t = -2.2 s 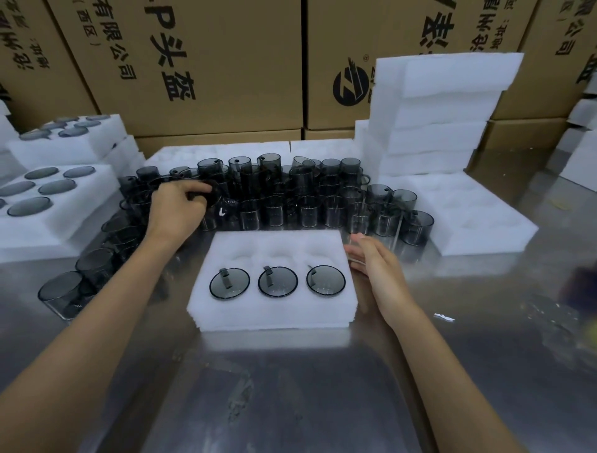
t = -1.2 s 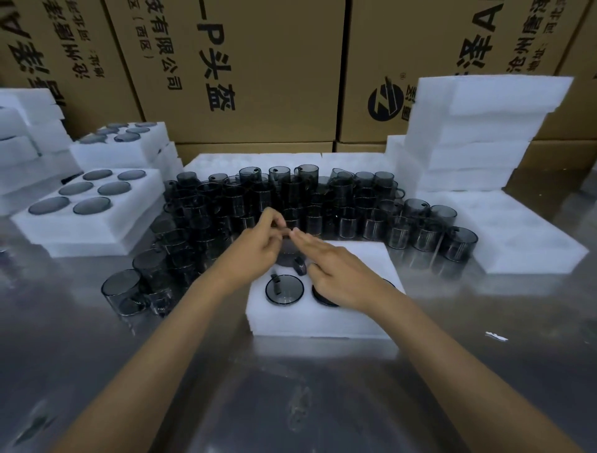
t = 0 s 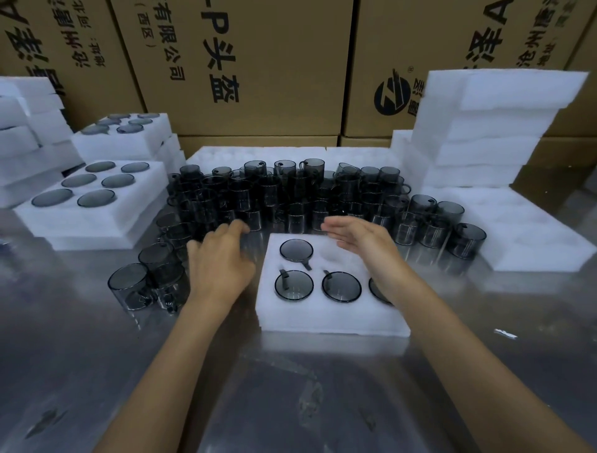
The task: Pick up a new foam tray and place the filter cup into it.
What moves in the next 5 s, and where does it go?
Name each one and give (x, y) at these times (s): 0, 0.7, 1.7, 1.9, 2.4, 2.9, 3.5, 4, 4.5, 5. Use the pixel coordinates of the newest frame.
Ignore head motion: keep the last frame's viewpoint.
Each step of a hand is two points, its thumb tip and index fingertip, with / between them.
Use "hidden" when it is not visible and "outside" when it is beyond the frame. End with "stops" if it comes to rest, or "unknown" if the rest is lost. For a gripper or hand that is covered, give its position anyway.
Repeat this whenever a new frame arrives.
smoky glass filter cup: (215, 248) (344, 250) (340, 253) stops
smoky glass filter cup: hidden hidden hidden hidden (215, 266) (227, 243) (391, 244) (390, 252) (383, 253) (372, 246)
left hand: (236, 250)/(245, 226) (351, 231)/(356, 235) (344, 247)/(343, 230) (309, 241)/(320, 220) (234, 264)/(234, 246) (244, 247)/(242, 223) (414, 233)/(401, 220) (402, 240)/(397, 221) (370, 256)/(378, 237) (336, 244)/(311, 223)
right hand: (346, 228)/(323, 222) (380, 205)/(353, 206) (367, 206)/(341, 212) (359, 206)/(337, 211) (355, 208)/(334, 212) (403, 200)/(374, 203) (421, 239)/(399, 241) (429, 238)/(405, 224) (407, 251)/(386, 239) (389, 269)/(386, 235)

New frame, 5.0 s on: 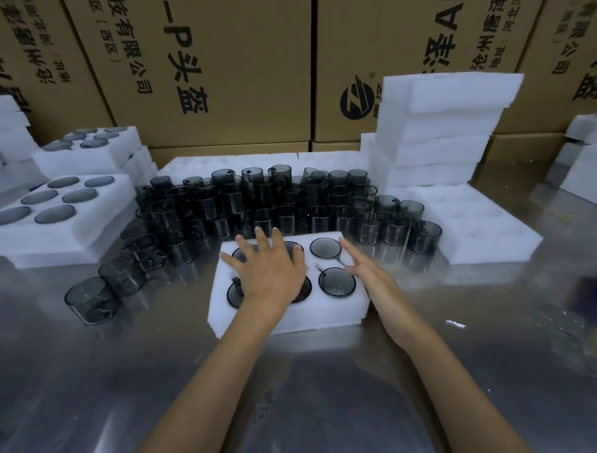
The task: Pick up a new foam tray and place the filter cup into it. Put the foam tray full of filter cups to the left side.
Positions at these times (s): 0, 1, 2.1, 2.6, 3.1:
white foam tray: (289, 283) (255, 189) (27, 187) stops
smoky glass filter cup: (243, 253) (190, 167) (4, 165) stops
smoky glass filter cup: (291, 249) (240, 155) (65, 164) stops
smoky glass filter cup: (326, 248) (276, 143) (83, 153) stops
left hand: (295, 248)/(273, 228) (187, 192)/(206, 192) (99, 203)/(36, 224) (172, 200)/(111, 186) (317, 271)/(312, 246)
right hand: (342, 268)/(338, 236) (342, 211)/(311, 216) (330, 245)/(308, 246) (330, 249)/(309, 249) (370, 246)/(374, 229)

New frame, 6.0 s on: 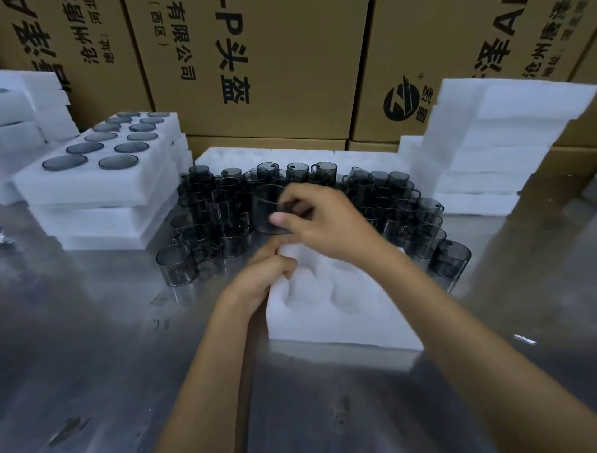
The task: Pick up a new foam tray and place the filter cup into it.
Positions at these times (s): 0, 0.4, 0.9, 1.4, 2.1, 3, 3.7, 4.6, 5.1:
smoky glass filter cup: (271, 209) (301, 244) (300, 252) (299, 258) stops
smoky glass filter cup: (177, 264) (177, 264) (177, 264) (177, 264) (177, 262) (374, 245) (358, 253) (349, 258) (342, 258)
left hand: (291, 271)/(302, 250) (288, 242)/(303, 243) (296, 241)/(305, 241) (300, 244)/(301, 237) (209, 261)/(173, 240) (345, 259)/(361, 223) (334, 259)/(359, 237) (330, 267)/(340, 243) (227, 224)/(200, 195)
right hand: (272, 219)/(279, 217) (294, 254)/(305, 252) (291, 260)/(301, 224) (312, 254)/(304, 236) (315, 265)/(304, 241) (386, 218)/(363, 216) (357, 241)/(346, 233) (358, 268)/(336, 245) (397, 240)/(387, 230)

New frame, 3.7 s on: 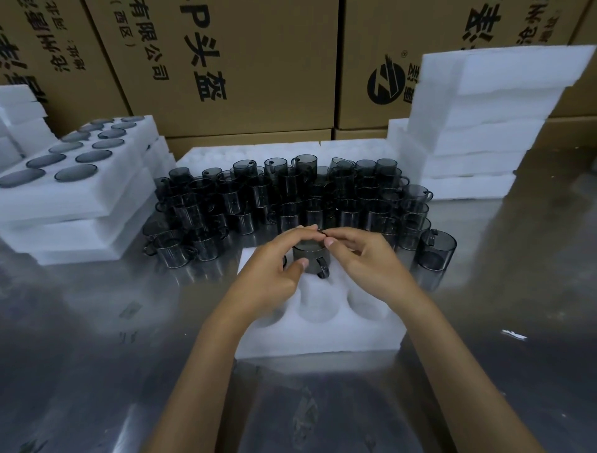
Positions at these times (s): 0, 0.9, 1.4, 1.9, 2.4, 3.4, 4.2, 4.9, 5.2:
white foam tray: (319, 301) (319, 301) (319, 301) (319, 301) (319, 301) (319, 301) (319, 301) (311, 306) (295, 292)
smoky glass filter cup: hidden hidden (185, 231) (179, 224) (377, 241) (370, 254) (326, 245) stops
smoky glass filter cup: (436, 250) (436, 250) (436, 250) (436, 250) (436, 250) (436, 250) (436, 244) (356, 252) (350, 256)
left hand: (303, 260)/(326, 235) (301, 268)/(312, 241) (195, 229)/(164, 201) (192, 212)/(182, 211) (348, 242)/(355, 241) (355, 274)/(364, 247) (330, 254)/(350, 241) (321, 302)/(328, 245) (279, 278)/(307, 233)
right hand: (326, 239)/(316, 231) (330, 267)/(308, 244) (372, 234)/(364, 223) (377, 234)/(367, 223) (389, 216)/(372, 220) (363, 256)/(350, 238) (422, 244)/(428, 241) (351, 259)/(348, 232) (348, 261)/(342, 230)

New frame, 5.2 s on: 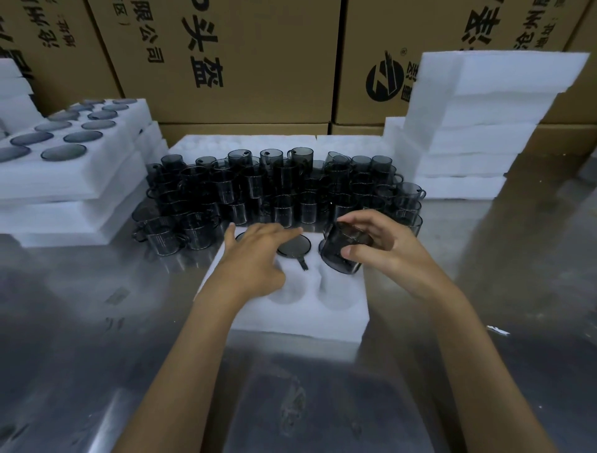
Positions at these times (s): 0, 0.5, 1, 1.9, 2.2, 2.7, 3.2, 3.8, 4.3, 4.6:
white foam tray: (287, 282) (278, 271) stops
smoky glass filter cup: (344, 248) (326, 263) (326, 264) (329, 270) stops
smoky glass filter cup: hidden hidden hidden (376, 230) (376, 230) (381, 241) (292, 260) (298, 265) stops
left hand: (272, 268)/(301, 225) (269, 253)/(290, 219) (321, 254)/(324, 231) (322, 274)/(325, 240) (305, 254)/(315, 238) (230, 234)/(231, 212) (247, 235)/(253, 213) (287, 254)/(290, 232) (240, 239)/(255, 214) (195, 245)/(193, 225)
right hand: (342, 253)/(337, 222) (321, 279)/(322, 242) (330, 255)/(322, 227) (334, 272)/(320, 239) (357, 248)/(356, 227) (368, 240)/(386, 244) (290, 271)/(298, 237) (298, 285)/(294, 241) (300, 271)/(302, 231) (338, 243)/(341, 211)

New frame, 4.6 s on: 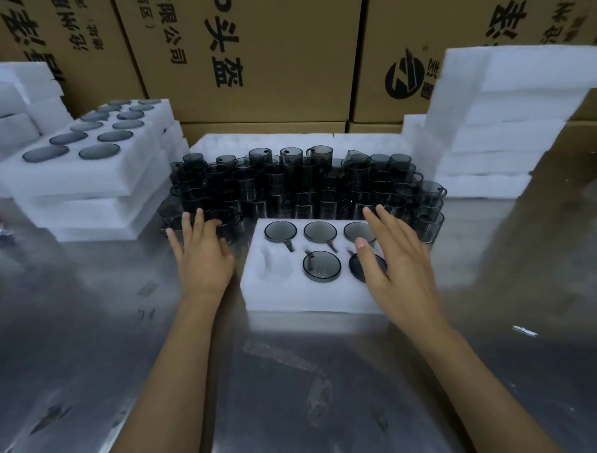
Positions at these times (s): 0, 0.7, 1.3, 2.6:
smoky glass filter cup: (221, 228) (274, 247) (270, 252) (272, 266)
left hand: (219, 241)/(217, 222) (298, 244)/(287, 219) (292, 271)/(289, 228) (267, 264)/(269, 238)
right hand: (362, 240)/(365, 209) (365, 241)/(364, 216) (278, 278)/(276, 231) (281, 290)/(284, 257)

